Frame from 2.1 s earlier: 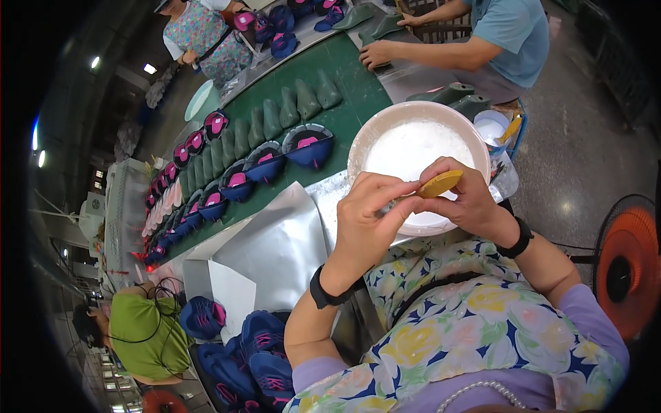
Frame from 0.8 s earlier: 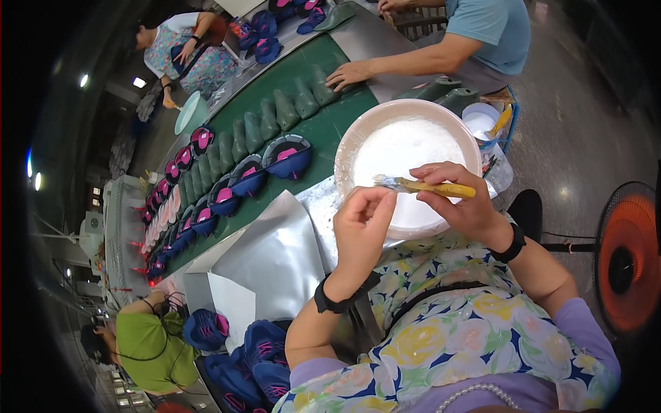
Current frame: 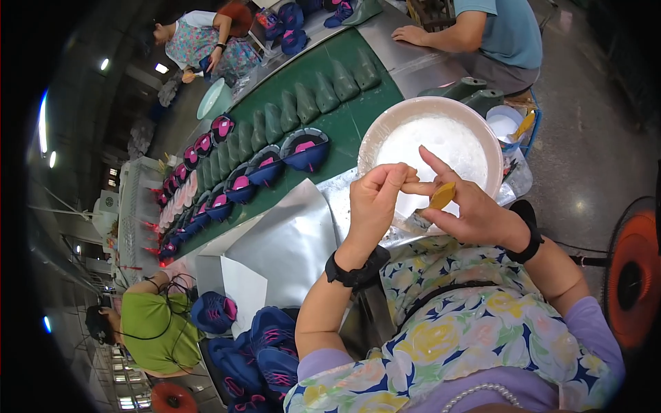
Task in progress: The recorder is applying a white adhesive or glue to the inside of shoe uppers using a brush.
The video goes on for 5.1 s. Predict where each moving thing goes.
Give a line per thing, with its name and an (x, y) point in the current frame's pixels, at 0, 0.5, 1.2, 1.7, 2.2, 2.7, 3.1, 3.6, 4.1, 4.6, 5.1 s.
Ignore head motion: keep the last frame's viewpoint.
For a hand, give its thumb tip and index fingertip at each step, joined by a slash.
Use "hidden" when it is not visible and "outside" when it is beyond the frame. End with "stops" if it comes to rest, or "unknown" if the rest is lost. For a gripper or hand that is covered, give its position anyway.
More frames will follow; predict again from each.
yellow-handled glue brush: (436, 202) (445, 203) (464, 196) (451, 202) (445, 172) (441, 161) (447, 161) (436, 180) (438, 159) (444, 162) (384, 197)
navy and pink shoe upper: hidden hidden hidden hidden hidden hidden hidden (303, 226) (320, 189) (273, 203) (282, 228)
navy and pink shoe upper: hidden hidden hidden hidden hidden hidden (287, 333) (264, 249) (287, 252) stops
left hand: (408, 176)/(411, 174) (410, 180)/(414, 173) (379, 184)/(385, 176) (414, 193)/(425, 182) (357, 203)/(360, 198) (292, 227)/(292, 213) (294, 322)/(287, 309) (273, 252)/(264, 251) (277, 255)/(277, 238) (277, 219)/(261, 214) (270, 235)/(271, 215)
right hand: (431, 215)/(424, 150) (438, 214)/(426, 150) (457, 205)/(454, 144) (448, 208)/(434, 153) (451, 172)/(442, 127) (445, 151)/(437, 132) (450, 153)/(440, 135) (438, 179)/(433, 163) (436, 153)/(436, 145) (439, 163)/(439, 157) (390, 203)/(393, 195)

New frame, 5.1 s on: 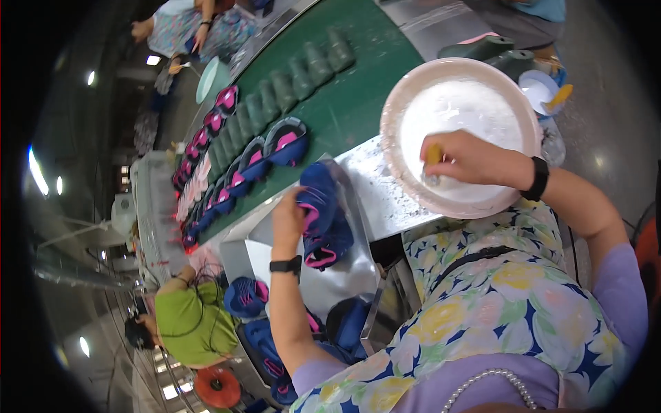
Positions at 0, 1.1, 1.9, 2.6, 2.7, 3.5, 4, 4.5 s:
yellow-handled glue brush: (433, 163) (449, 126) (436, 123) (471, 136) (467, 152) (489, 121) (447, 159) (470, 155)
navy and pink shoe upper: (316, 196) (367, 135) (393, 177) hidden hidden (304, 122) (294, 132) (294, 132)
navy and pink shoe upper: (328, 244) (328, 244) (328, 244) (328, 244) (328, 244) (328, 244) (325, 232) (316, 208)
left hand: (304, 205)/(304, 185) (335, 145)/(320, 125) (364, 178)/(368, 164) unknown
right hand: (439, 170)/(441, 161) (439, 119)/(445, 120) (436, 137)/(435, 124) (466, 150)/(467, 137) (468, 166)/(469, 150) (492, 123)/(493, 114) (448, 164)/(447, 154) (474, 171)/(470, 161)

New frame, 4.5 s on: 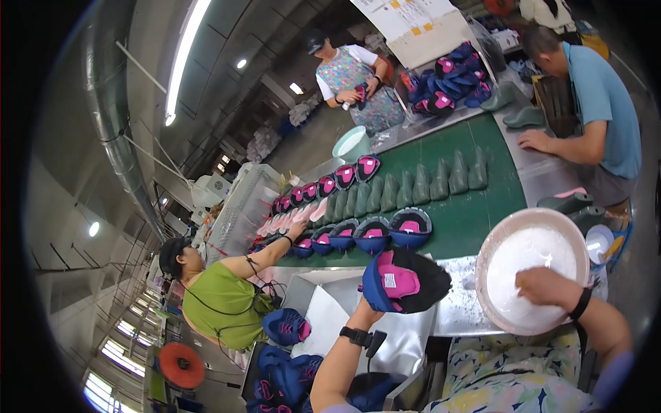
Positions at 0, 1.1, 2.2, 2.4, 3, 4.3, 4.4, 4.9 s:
yellow-handled glue brush: (522, 284) (521, 255) (522, 260) (511, 252) (510, 274) (533, 275) (537, 280) (526, 287)
navy and pink shoe upper: (405, 281) (472, 241) (463, 294) (462, 299) (429, 267) (407, 228) stops
navy and pink shoe upper: hidden hidden hidden hidden hidden (306, 372) (311, 375) (390, 285)
left hand: (381, 274)/(390, 267) (431, 244)/(424, 223) (428, 264)/(447, 255) (425, 266)/(439, 253) (394, 255)/(395, 243) (295, 374)/(284, 361) (302, 373)/(298, 363) (371, 300)/(363, 292)
right hand: (521, 296)/(520, 288) (519, 248)/(520, 254) (515, 266)/(519, 261) (507, 263)/(513, 253) (508, 280)/(511, 272) (540, 271)/(539, 265) (543, 277)/(543, 271) (530, 287)/(532, 279)

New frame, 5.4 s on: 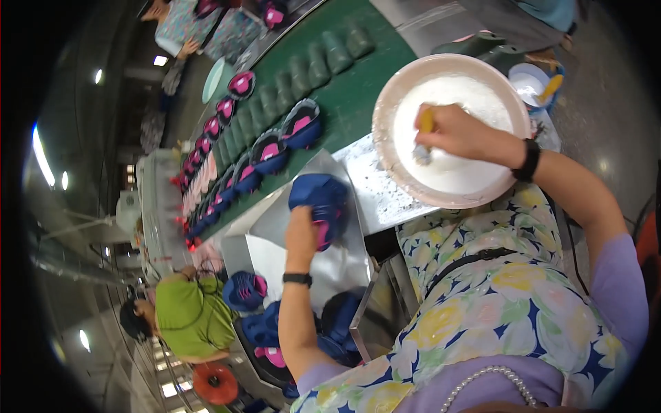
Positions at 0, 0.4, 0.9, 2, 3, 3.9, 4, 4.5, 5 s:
yellow-handled glue brush: (424, 134) (453, 123) (449, 77) (428, 173) (459, 147) (488, 123) (487, 128) (471, 117) (461, 96)
navy and pink shoe upper: (315, 198) (267, 231) (491, 115) (605, 177) (540, 179) (293, 105) (292, 102) (353, 107) (353, 107)
navy and pink shoe upper: (328, 219) (326, 193) (326, 193) (326, 193) (326, 193) (326, 193) (326, 193) (326, 193) (302, 187)
left hand: (314, 222)/(309, 210) (233, 227)/(239, 213) (321, 140)/(310, 123) (358, 195)/(360, 176) (324, 172)/(328, 164) (304, 140)/(305, 133) (312, 132)/(309, 123) (317, 194)/(318, 171) (285, 183)/(277, 159)
right hand: (422, 139)/(426, 134) (450, 135)/(453, 123) (439, 86)/(446, 78) (421, 182)/(423, 168) (458, 166)/(457, 155) (491, 123)/(493, 114) (490, 128)/(492, 118) (469, 119)/(470, 112) (456, 108)/(459, 99)

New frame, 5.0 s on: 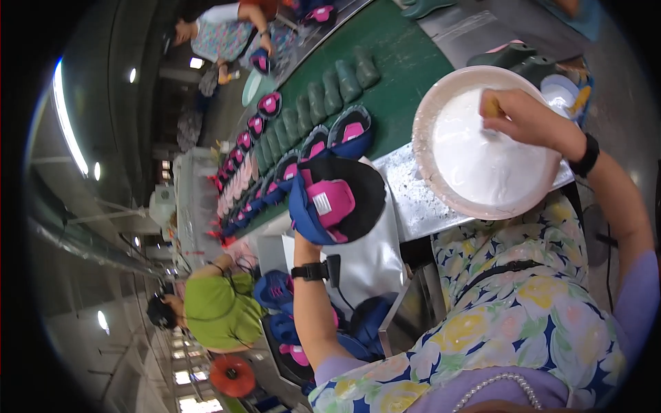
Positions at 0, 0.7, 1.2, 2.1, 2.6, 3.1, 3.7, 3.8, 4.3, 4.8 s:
yellow-handled glue brush: (491, 114) (472, 134) (496, 134) (444, 176) (466, 131) (457, 126) (478, 158) (481, 159) (499, 125) (526, 127)
navy and pink shoe upper: (337, 201) (391, 151) (411, 204) (434, 203) (439, 214) (450, 215) (408, 208) (396, 201) (356, 167) (344, 128)
left hand: (320, 196)/(313, 172) (377, 153)/(390, 134) (367, 171)/(381, 155) (409, 187)/(437, 178) (392, 202)/(402, 177) (389, 196)/(387, 170) (355, 204)/(334, 184) (351, 201)/(324, 183) (331, 180)/(325, 165) (350, 148)/(339, 143)
right hand: (486, 126)/(488, 117) (463, 128)/(472, 125) (488, 146)/(489, 132) (443, 187)/(440, 172) (462, 144)/(463, 133) (458, 137)/(458, 126) (474, 166)/(474, 156) (476, 173)/(476, 163) (499, 130)/(501, 121) (525, 133)/(522, 126)

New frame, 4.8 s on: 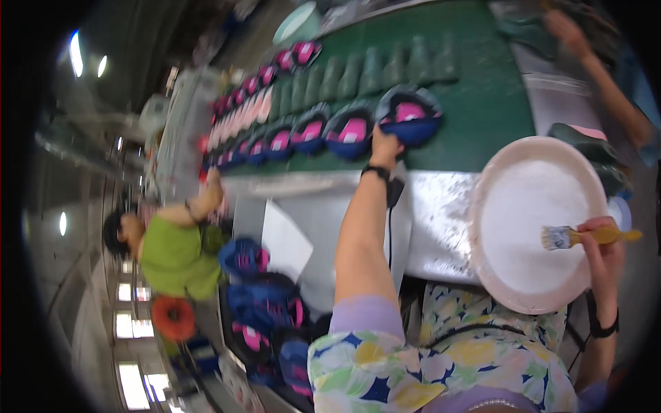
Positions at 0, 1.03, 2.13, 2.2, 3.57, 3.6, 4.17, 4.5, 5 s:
yellow-handled glue brush: (589, 236) (549, 246) (576, 208) (572, 206) (537, 274) (539, 263) (563, 236) (590, 239) (595, 242)
navy and pink shoe upper: hidden (355, 207) (403, 210) (417, 210) (437, 246) (439, 239) (431, 235) (398, 159) (420, 108)
left hand: (394, 131)/(382, 120) (318, 223)/(320, 212) (366, 160)/(395, 156) (379, 165)/(402, 156) (435, 219)/(442, 211) (435, 222)/(442, 213) (403, 215)/(411, 208) (388, 166)/(394, 160) (402, 129)/(390, 116)
right hand: (585, 241)/(586, 233) (551, 249)/(557, 239) (569, 218)/(575, 209) (566, 217)/(572, 205) (527, 288)/(537, 275) (527, 280)/(537, 266) (550, 249)/(561, 237) (589, 247)/(594, 236) (596, 246)/(603, 235)

